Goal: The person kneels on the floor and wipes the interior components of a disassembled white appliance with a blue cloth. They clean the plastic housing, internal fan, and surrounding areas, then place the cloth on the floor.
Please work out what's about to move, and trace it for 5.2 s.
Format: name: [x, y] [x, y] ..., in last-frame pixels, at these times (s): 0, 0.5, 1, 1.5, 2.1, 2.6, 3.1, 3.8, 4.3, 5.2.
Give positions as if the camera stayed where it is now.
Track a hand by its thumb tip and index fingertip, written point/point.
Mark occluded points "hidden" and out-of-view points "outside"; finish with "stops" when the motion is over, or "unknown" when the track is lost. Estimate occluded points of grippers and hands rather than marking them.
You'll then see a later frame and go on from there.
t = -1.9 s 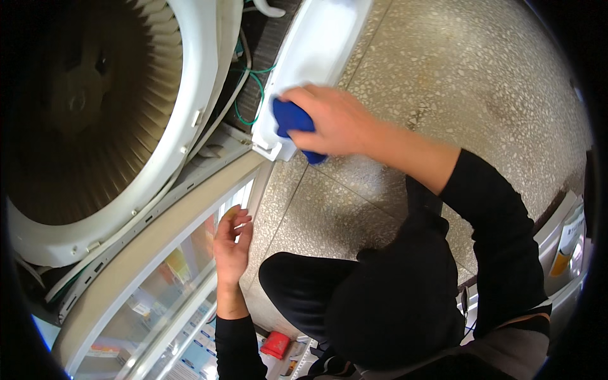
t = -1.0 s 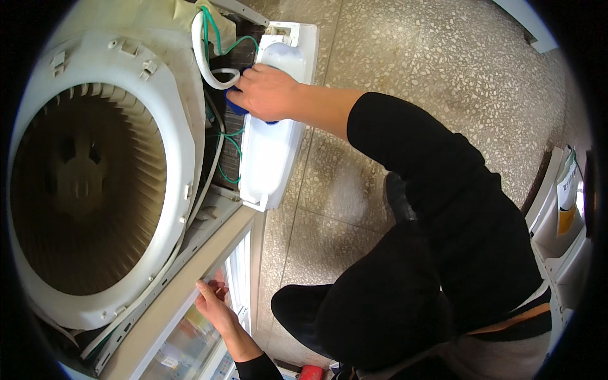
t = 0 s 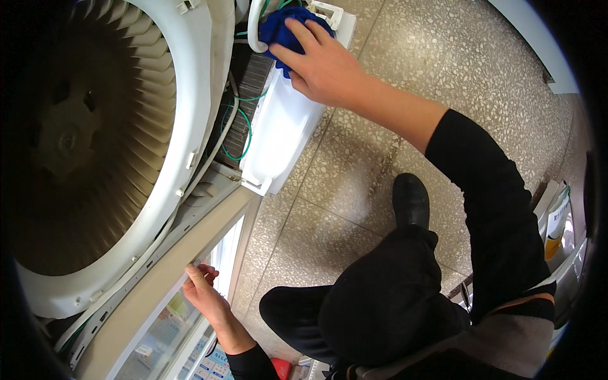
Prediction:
blue cloth: [290, 33] [290, 41] [291, 49] [301, 190] [335, 162] [335, 162] [335, 162] [335, 162] [335, 162] [256, 114]
white and teal cardboard box: hidden hidden hidden [229, 62] [229, 62] [212, 59] [357, 129] [400, 116] stops
left hand: [186, 265]/[203, 266] [182, 267]/[196, 264] [177, 271]/[193, 265] [170, 263]/[185, 270] [178, 265]/[190, 273] [181, 265]/[192, 273] [179, 262]/[189, 271] [175, 255]/[186, 261] [175, 257]/[186, 264] [183, 260]/[192, 264]
right hand: [297, 71]/[282, 46] [265, 30]/[267, 17] [260, 70]/[256, 64] [289, 174]/[270, 171] [221, 127]/[224, 123] [204, 94]/[203, 88] [372, 141]/[367, 139] [422, 114]/[420, 91] [423, 119]/[423, 102] [246, 93]/[239, 87]

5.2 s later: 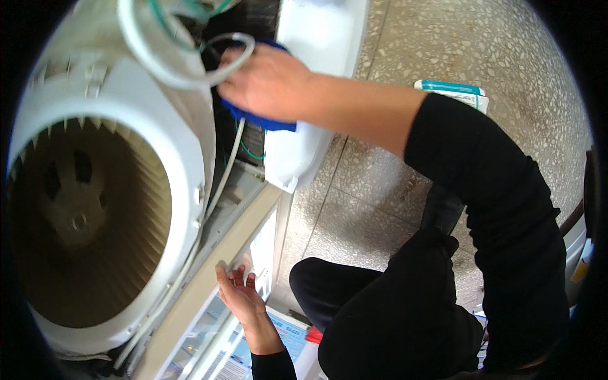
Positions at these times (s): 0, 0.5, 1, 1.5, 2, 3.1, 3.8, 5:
blue cloth: [266, 114] [265, 105] [278, 113] [279, 82] [280, 111] [272, 137] [270, 119] [271, 123]
left hand: [216, 268]/[226, 267] [222, 268]/[240, 270] [230, 259]/[231, 254] [234, 257]/[234, 251] [232, 259]/[231, 254] [233, 258]/[234, 255] [229, 259]/[229, 253] [231, 261]/[234, 256]
right hand: [248, 94]/[239, 87] [254, 79]/[246, 71] [267, 97]/[258, 83] [263, 136]/[260, 119] [266, 99]/[260, 75] [263, 130]/[267, 110] [259, 164]/[249, 147] [235, 156]/[229, 144]

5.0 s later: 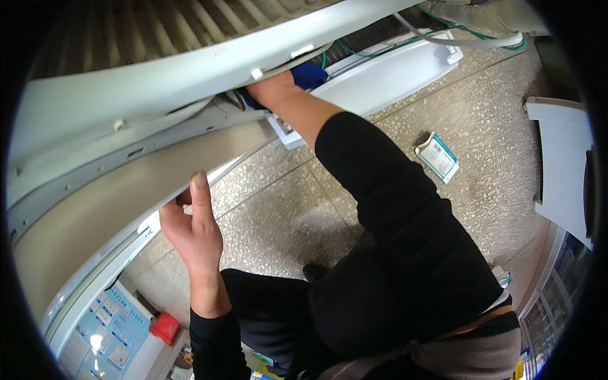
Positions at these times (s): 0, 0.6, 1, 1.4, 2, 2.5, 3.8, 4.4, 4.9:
blue cloth: [304, 76] [311, 115] [371, 122] [321, 65] [347, 54] [354, 41] [322, 67] [355, 29] [356, 31]
right hand: [245, 74]/[245, 61] [320, 117]/[303, 100] [375, 121]/[371, 93] [280, 114]/[277, 96] [295, 90]/[299, 82] [352, 66]/[353, 55] [275, 111]/[281, 99] [362, 29]/[369, 19] [354, 29]/[353, 20]

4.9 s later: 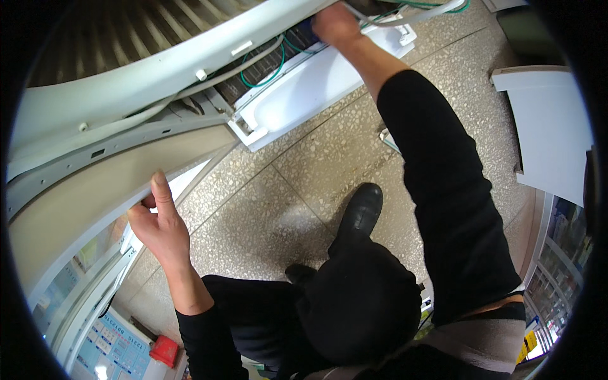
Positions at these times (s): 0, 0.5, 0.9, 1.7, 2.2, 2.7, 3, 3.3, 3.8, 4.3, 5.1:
blue cloth: [308, 28] [300, 31] [322, 21] [315, 22] [321, 13] [336, 8] [334, 10] [335, 18] [323, 18] [312, 96] [307, 63]
left hand: [156, 171]/[156, 172] [155, 175]/[156, 179] [150, 177]/[155, 183] [147, 178]/[153, 187] [146, 176]/[154, 195] [149, 177]/[155, 186] [152, 173]/[158, 187] [151, 173]/[157, 185] [148, 174]/[156, 191] [149, 174]/[155, 182] [163, 169]/[157, 171]
right hand: [306, 27]/[305, 18] [309, 29]/[307, 20] [332, 16]/[332, 11] [321, 32]/[323, 14] [336, 8]/[341, 5] [353, 3]/[356, 0] [350, 13]/[352, 5] [346, 13]/[346, 6] [344, 14]/[341, 8] [342, 103]/[337, 71] [294, 48]/[304, 39]

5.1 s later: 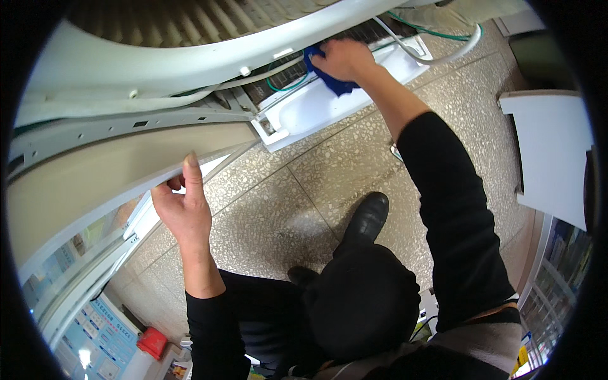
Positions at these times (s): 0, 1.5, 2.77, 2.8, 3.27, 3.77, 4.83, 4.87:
blue cloth: [330, 74] [263, 122] [295, 123] [295, 123] [279, 125] [290, 133] [427, 149] [435, 145]
left hand: [191, 154]/[184, 156] [189, 151]/[182, 151] [198, 150]/[186, 153] [198, 149]/[186, 152] [194, 147]/[191, 151] [191, 146]/[186, 150] [173, 148]/[173, 169] [172, 148]/[172, 172]
right hand: [320, 59]/[329, 51] [259, 91]/[259, 82] [265, 143]/[264, 136] [264, 142]/[263, 135] [270, 151]/[267, 145] [275, 149]/[268, 134] [441, 124]/[431, 120] [450, 122]/[440, 118]

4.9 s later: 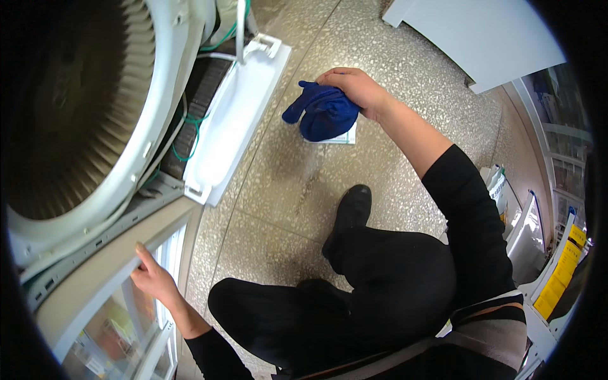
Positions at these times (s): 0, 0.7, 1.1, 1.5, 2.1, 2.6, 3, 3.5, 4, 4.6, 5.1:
blue cloth: [325, 112] [273, 61] [312, 46] [279, 46] [272, 51] [297, 47] [287, 45] [270, 60] [268, 56] [308, 65] [282, 62]
left hand: [137, 245]/[149, 261] [135, 261]/[146, 272] [182, 279]/[189, 273] [190, 166]/[207, 171] [214, 181]/[218, 174] [216, 184]/[217, 170] [212, 183]/[212, 167] [218, 180]/[218, 166] [224, 182]/[223, 165] [261, 180]/[262, 161] [251, 170]/[253, 151]
right hand: [320, 83]/[314, 86] [268, 68]/[278, 54] [311, 27]/[320, 30] [268, 37]/[277, 27] [257, 46]/[261, 36] [285, 35]/[292, 33] [271, 33]/[278, 30] [253, 55]/[254, 47] [251, 50]/[258, 42] [294, 57]/[302, 51] [266, 60]/[263, 51]

